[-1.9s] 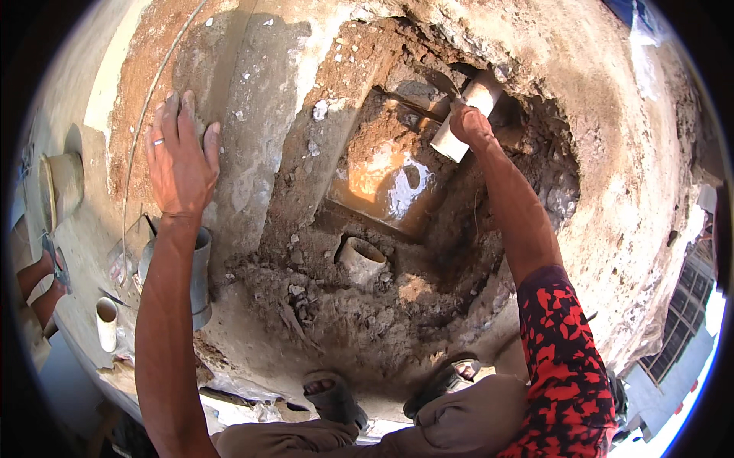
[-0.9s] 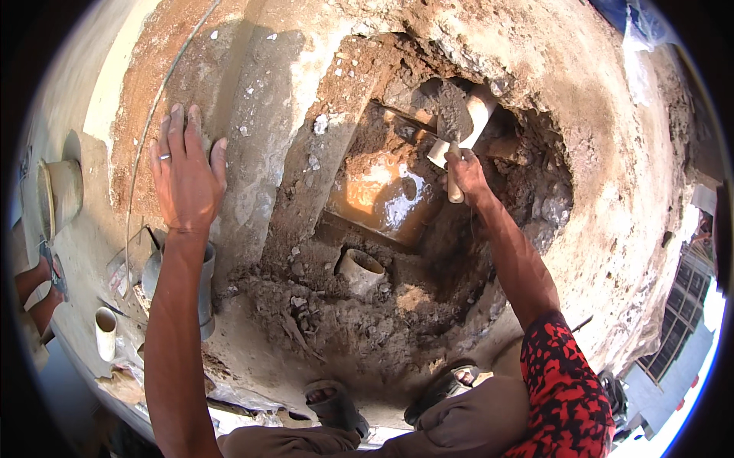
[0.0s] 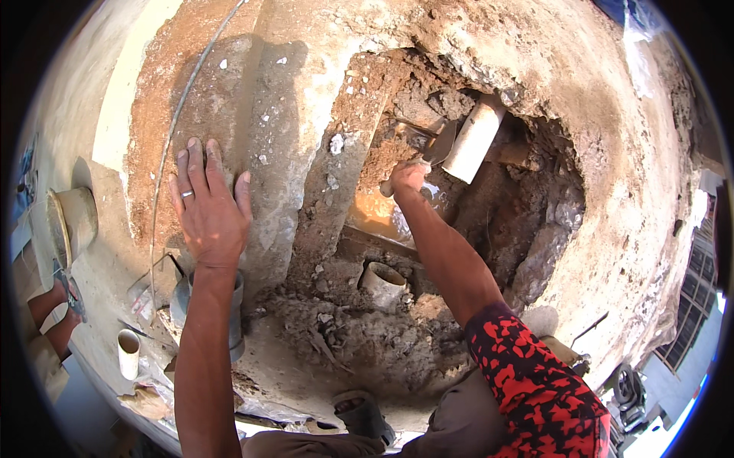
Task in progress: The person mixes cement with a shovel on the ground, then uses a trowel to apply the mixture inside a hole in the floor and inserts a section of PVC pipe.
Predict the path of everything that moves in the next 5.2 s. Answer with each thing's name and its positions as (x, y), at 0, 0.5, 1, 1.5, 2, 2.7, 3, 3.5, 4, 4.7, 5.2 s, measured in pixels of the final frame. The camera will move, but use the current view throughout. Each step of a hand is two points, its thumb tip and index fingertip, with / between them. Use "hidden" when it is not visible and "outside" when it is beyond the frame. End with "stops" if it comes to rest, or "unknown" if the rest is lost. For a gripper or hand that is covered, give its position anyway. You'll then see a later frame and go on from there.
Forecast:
pointed trowel with wooden handle: (432, 153) (463, 145) (419, 145) (396, 140) (447, 159) (433, 147) (426, 144) (398, 134) (421, 137) (431, 143) (396, 132)
right hand: (389, 161)/(396, 169) (405, 152)/(410, 159) (393, 163)/(398, 167) (386, 154)/(385, 156) (467, 178)/(456, 179) (402, 161)/(406, 160) (398, 160)/(403, 169) (385, 147)/(379, 151) (430, 157)/(424, 155) (410, 168)/(414, 165) (380, 145)/(375, 143)

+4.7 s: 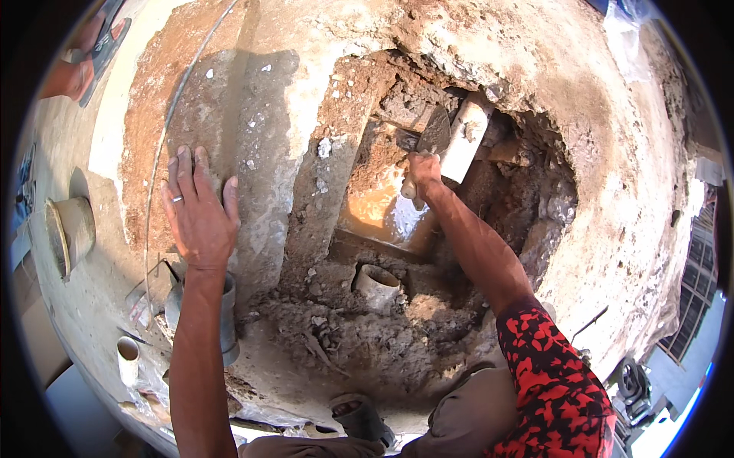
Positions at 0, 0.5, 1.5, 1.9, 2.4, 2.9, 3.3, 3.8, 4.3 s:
pointed trowel with wooden handle: (430, 142) (395, 131) (439, 157) (427, 136) (425, 140) (416, 131) (396, 128) (432, 150) (490, 169)
right hand: (409, 167)/(413, 165) (379, 145)/(374, 143) (434, 175)/(430, 176) (410, 165)/(412, 154) (392, 148)/(399, 154) (381, 159)/(388, 153) (384, 145)/(384, 144) (446, 172)/(432, 166) (477, 197)/(484, 190)

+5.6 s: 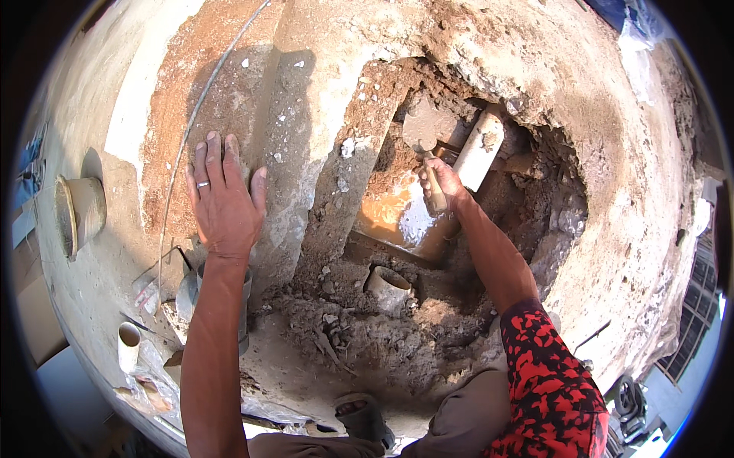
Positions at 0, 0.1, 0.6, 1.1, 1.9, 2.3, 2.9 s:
pointed trowel with wooden handle: (423, 140) (431, 152) (462, 228) (507, 216) (517, 212) (673, 375) outside
left hand: (257, 170)/(229, 137) (254, 169)/(226, 137) (251, 168)/(227, 136) (243, 164)/(222, 133) (241, 164)/(217, 133) (321, 399)/(306, 364) outside
right hand: (428, 161)/(423, 163) (440, 174)/(430, 176) (476, 253)/(461, 252) (485, 233)/(488, 233) (512, 241)/(513, 233) (645, 402)/(650, 389) outside

